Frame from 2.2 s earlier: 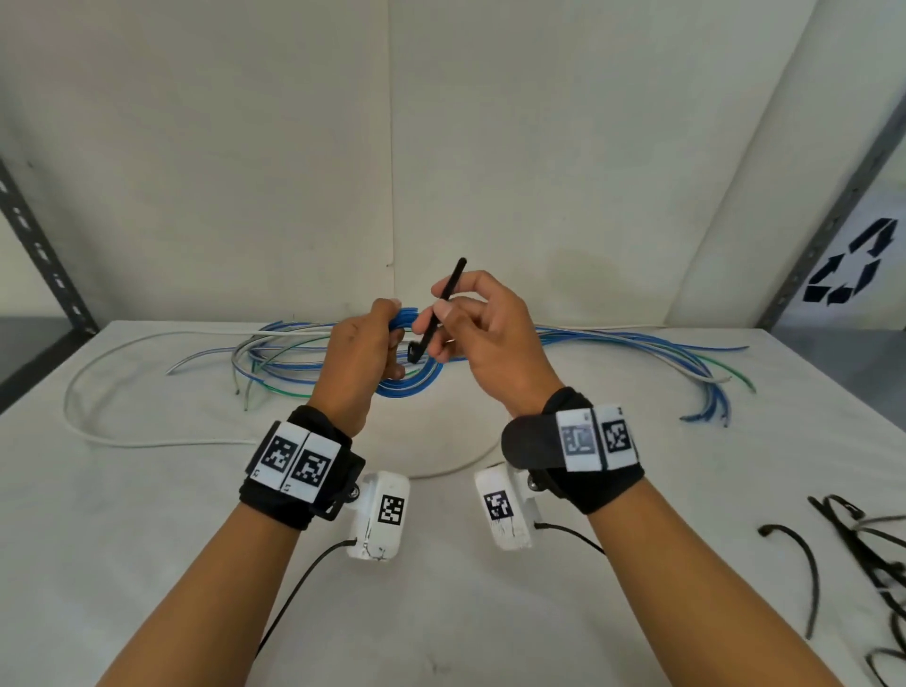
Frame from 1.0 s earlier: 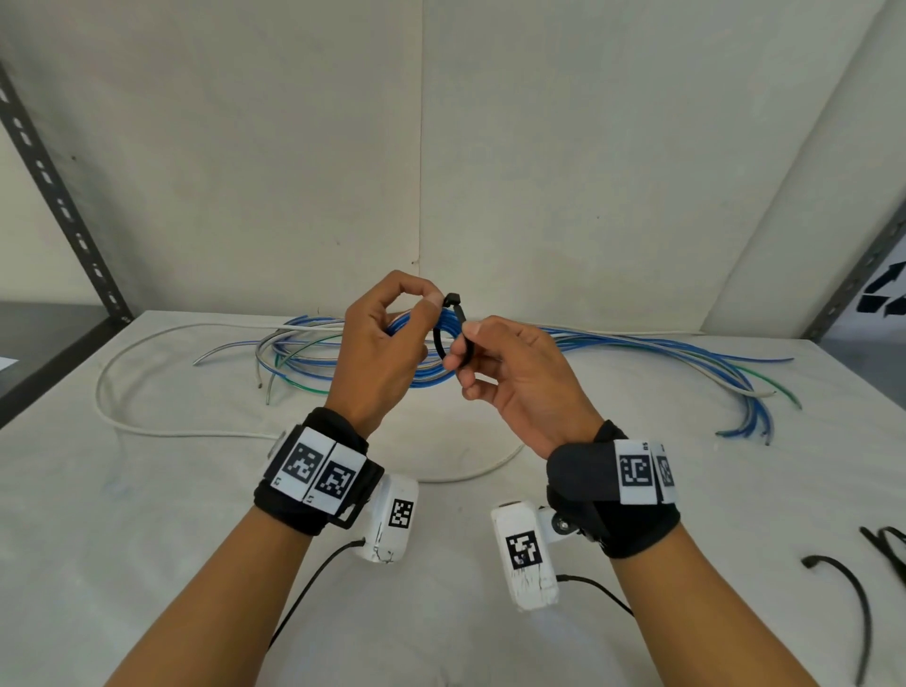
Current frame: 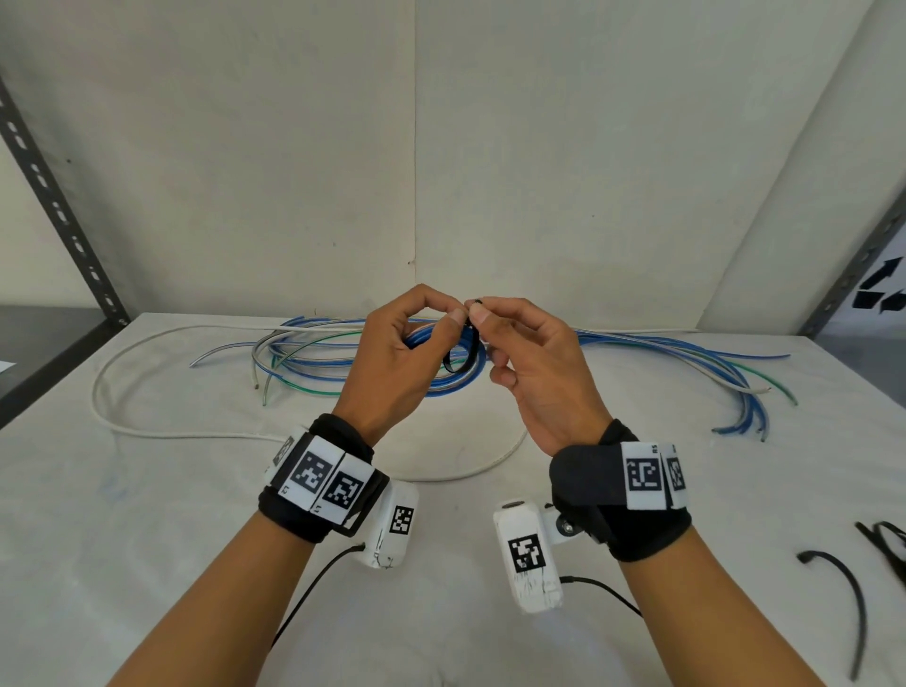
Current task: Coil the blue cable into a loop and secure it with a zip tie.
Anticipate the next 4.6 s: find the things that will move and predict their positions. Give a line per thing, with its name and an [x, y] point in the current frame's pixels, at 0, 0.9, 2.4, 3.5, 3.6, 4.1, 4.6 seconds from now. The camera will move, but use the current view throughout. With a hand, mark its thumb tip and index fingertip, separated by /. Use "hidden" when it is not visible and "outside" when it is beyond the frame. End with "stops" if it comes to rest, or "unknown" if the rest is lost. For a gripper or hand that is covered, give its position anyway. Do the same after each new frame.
blue cable coil: [447, 363] [496, 407] [473, 398] [484, 407] [485, 409] [446, 382] [445, 327]
black zip tie: [469, 340] [514, 359] [498, 324] [513, 327] [516, 324] [451, 333] [467, 284]
left hand: [456, 311]/[463, 319] [510, 342]/[488, 366] [493, 330]/[477, 358] [502, 345]/[472, 370] [503, 345]/[472, 371] [459, 313]/[430, 344] [419, 321]/[424, 318]
right hand: [481, 313]/[469, 310] [545, 306]/[531, 320] [507, 306]/[499, 325] [522, 299]/[519, 317] [523, 297]/[520, 315] [471, 332]/[470, 339] [476, 331]/[469, 330]

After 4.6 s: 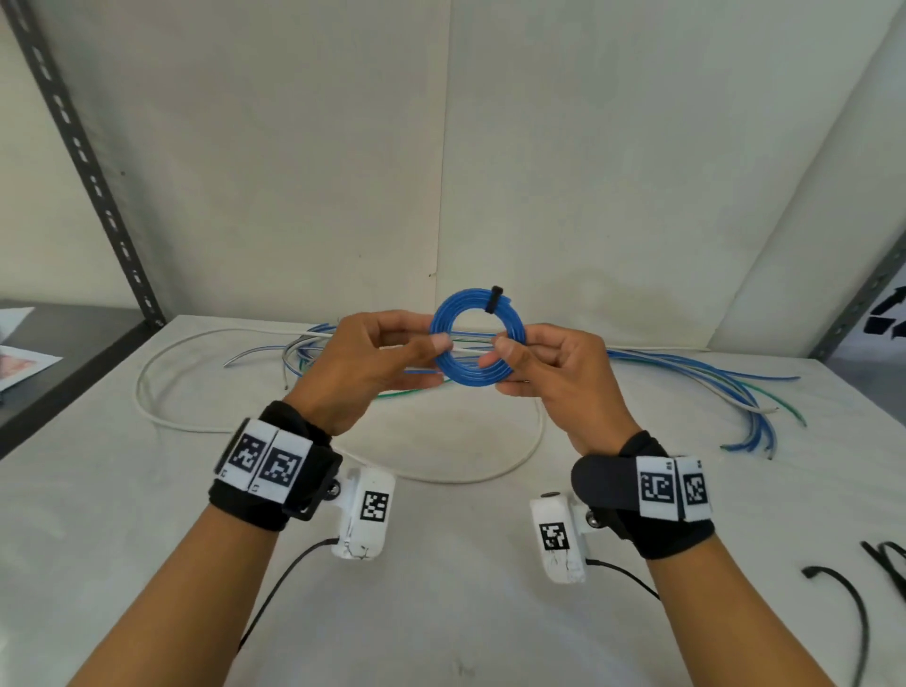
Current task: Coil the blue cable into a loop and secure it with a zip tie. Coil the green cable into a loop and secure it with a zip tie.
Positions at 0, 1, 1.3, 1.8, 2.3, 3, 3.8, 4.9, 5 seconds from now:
blue cable coil: [477, 337] [181, 404] [146, 456] [87, 505] [82, 506] stops
black zip tie: [494, 299] [133, 378] [132, 406] [92, 449] stops
green cable: [401, 394] [401, 394] [401, 394] [401, 394] [401, 394] [401, 394] [456, 252] [559, 272] [544, 283]
left hand: [449, 331]/[451, 329] [168, 422]/[182, 401] [103, 459]/[91, 452] [49, 496]/[38, 496] [124, 492]/[104, 509] [324, 351]/[317, 338] [393, 283]/[392, 281] [451, 288]/[456, 289] [450, 288]/[455, 289]
right hand: [500, 342]/[493, 341] [220, 401]/[228, 396] [158, 432]/[173, 440] [110, 483]/[148, 464] [214, 450]/[239, 427] [393, 398]/[408, 384] [495, 331]/[527, 286] [611, 271]/[604, 278] [582, 310]/[599, 312]

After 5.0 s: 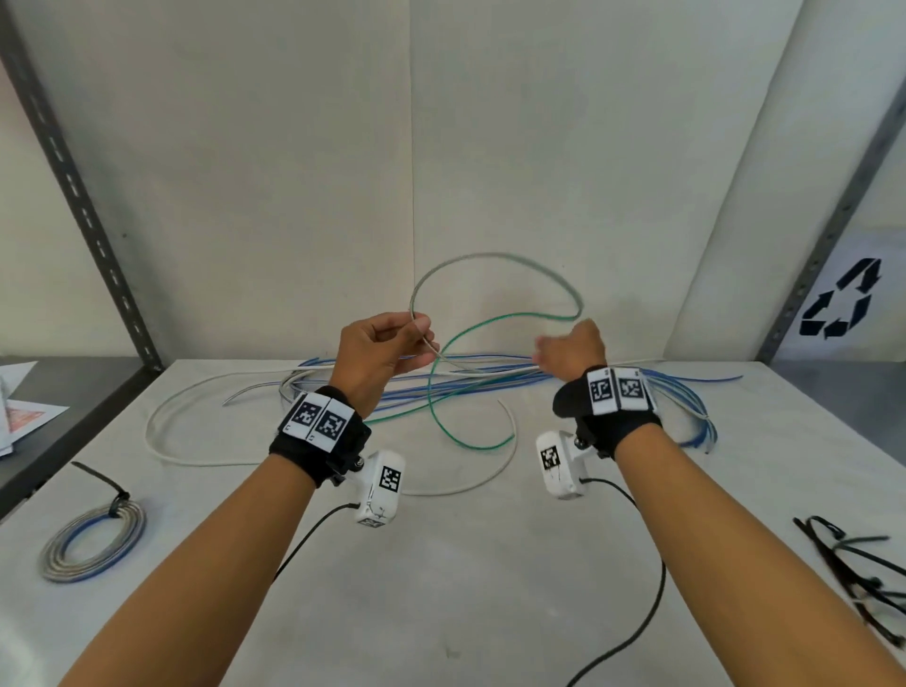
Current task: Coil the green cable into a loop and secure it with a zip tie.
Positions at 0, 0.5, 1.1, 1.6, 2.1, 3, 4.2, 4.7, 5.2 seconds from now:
green cable: [495, 317] [480, 340] [469, 348] [461, 366] [453, 376] [447, 339] [429, 357] [424, 342] [431, 343]
left hand: [422, 324]/[426, 325] [443, 333]/[448, 336] [428, 330]/[440, 329] [446, 362]/[456, 366] [444, 370]/[448, 369] [426, 330]/[432, 333] [421, 320]/[417, 356] [390, 310]/[400, 338] [401, 316]/[419, 341]
right hand: [541, 334]/[556, 334] [493, 340]/[490, 344] [484, 351]/[470, 343] [481, 353]/[463, 347] [460, 361]/[459, 357] [478, 336]/[480, 334] [461, 349]/[462, 348] [445, 354]/[445, 356] [453, 347]/[452, 349]

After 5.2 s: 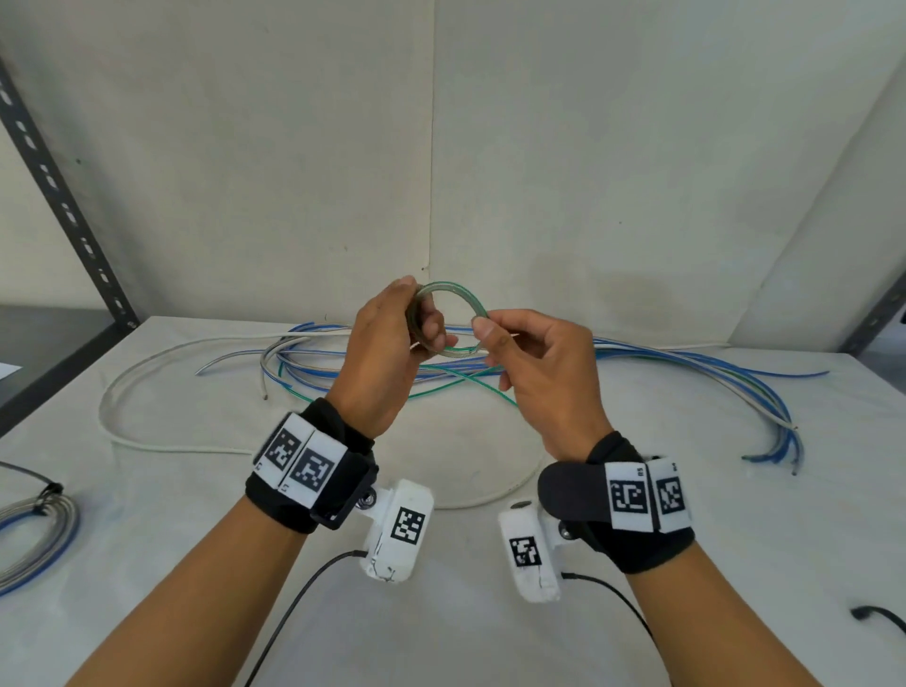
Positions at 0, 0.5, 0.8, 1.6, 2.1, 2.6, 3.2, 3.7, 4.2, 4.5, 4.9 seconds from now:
green cable: [447, 320] [447, 353] [428, 322] [456, 362] [450, 354] [444, 328] [470, 346] [460, 312] [471, 315] [470, 388] [461, 377]
left hand: [407, 276]/[431, 312] [435, 291]/[417, 338] [397, 269]/[386, 306] [437, 282]/[449, 352] [433, 289]/[425, 345] [410, 263]/[415, 311] [453, 333]/[459, 335] [436, 291]/[447, 299] [447, 300]/[457, 298] [471, 316]/[458, 370] [469, 312]/[444, 379]
right hand: [478, 323]/[476, 324] [492, 333]/[492, 344] [480, 321]/[475, 339] [476, 347]/[480, 357] [497, 336]/[496, 342] [477, 321]/[468, 322] [504, 327]/[499, 333] [503, 310]/[490, 316] [508, 309]/[493, 315] [472, 366]/[468, 368] [469, 347]/[464, 346]

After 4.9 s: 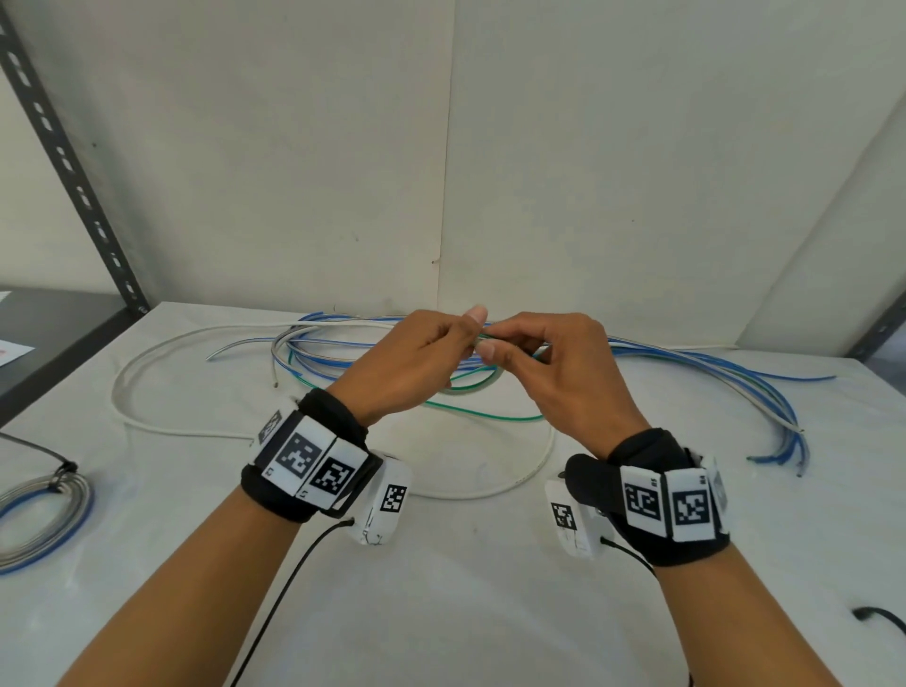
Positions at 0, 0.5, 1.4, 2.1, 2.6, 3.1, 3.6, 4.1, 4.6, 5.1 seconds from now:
green cable: [474, 368] [446, 313] [478, 358] [464, 320] [469, 337] [450, 312] [484, 347] [486, 336] [491, 333] [471, 342]
left hand: [484, 305]/[458, 370] [415, 255]/[401, 297] [460, 312]/[453, 345] [427, 292]/[437, 314] [446, 286]/[432, 318] [410, 272]/[407, 307] [478, 301]/[484, 305] [471, 331]/[469, 335] [475, 327]/[475, 323] [466, 316]/[465, 319]
right hand: [483, 340]/[478, 338] [485, 325]/[470, 317] [504, 337]/[493, 331] [500, 313]/[483, 320] [522, 319]/[509, 321] [490, 323]/[474, 320] [514, 332]/[508, 337] [527, 322]/[516, 315] [526, 311]/[513, 322] [511, 321]/[497, 315]

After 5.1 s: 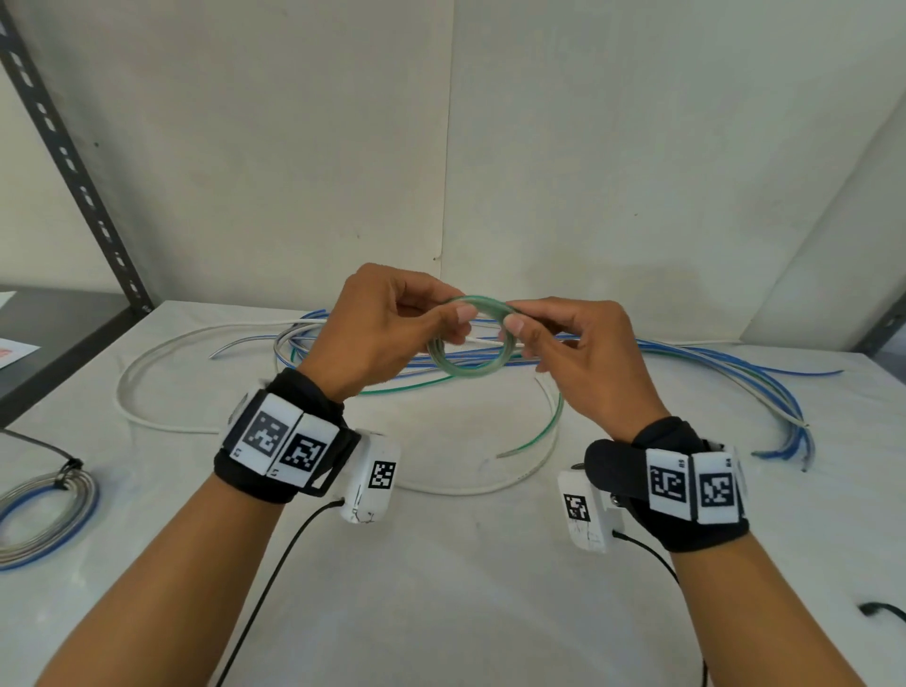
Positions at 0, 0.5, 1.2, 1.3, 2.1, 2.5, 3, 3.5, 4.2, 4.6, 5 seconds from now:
green cable: [471, 337] [486, 304] [471, 341] [455, 314] [490, 325] [482, 356] [450, 309] [457, 312] [478, 369] [467, 351] [474, 349]
left hand: [467, 310]/[465, 314] [458, 281]/[466, 284] [467, 281]/[441, 326] [432, 254]/[413, 298] [458, 277]/[487, 329] [484, 295]/[452, 336] [425, 253]/[401, 295] [427, 259]/[410, 303] [477, 306]/[467, 355] [455, 289]/[446, 332] [458, 286]/[455, 339]
right hand: [511, 316]/[498, 310] [523, 302]/[506, 302] [516, 323]/[502, 321] [522, 314]/[505, 311] [528, 310]/[518, 312] [516, 337]/[507, 332] [501, 317]/[504, 313] [484, 327]/[501, 310] [495, 357]/[500, 337] [499, 328]/[503, 317] [502, 335]/[501, 312]

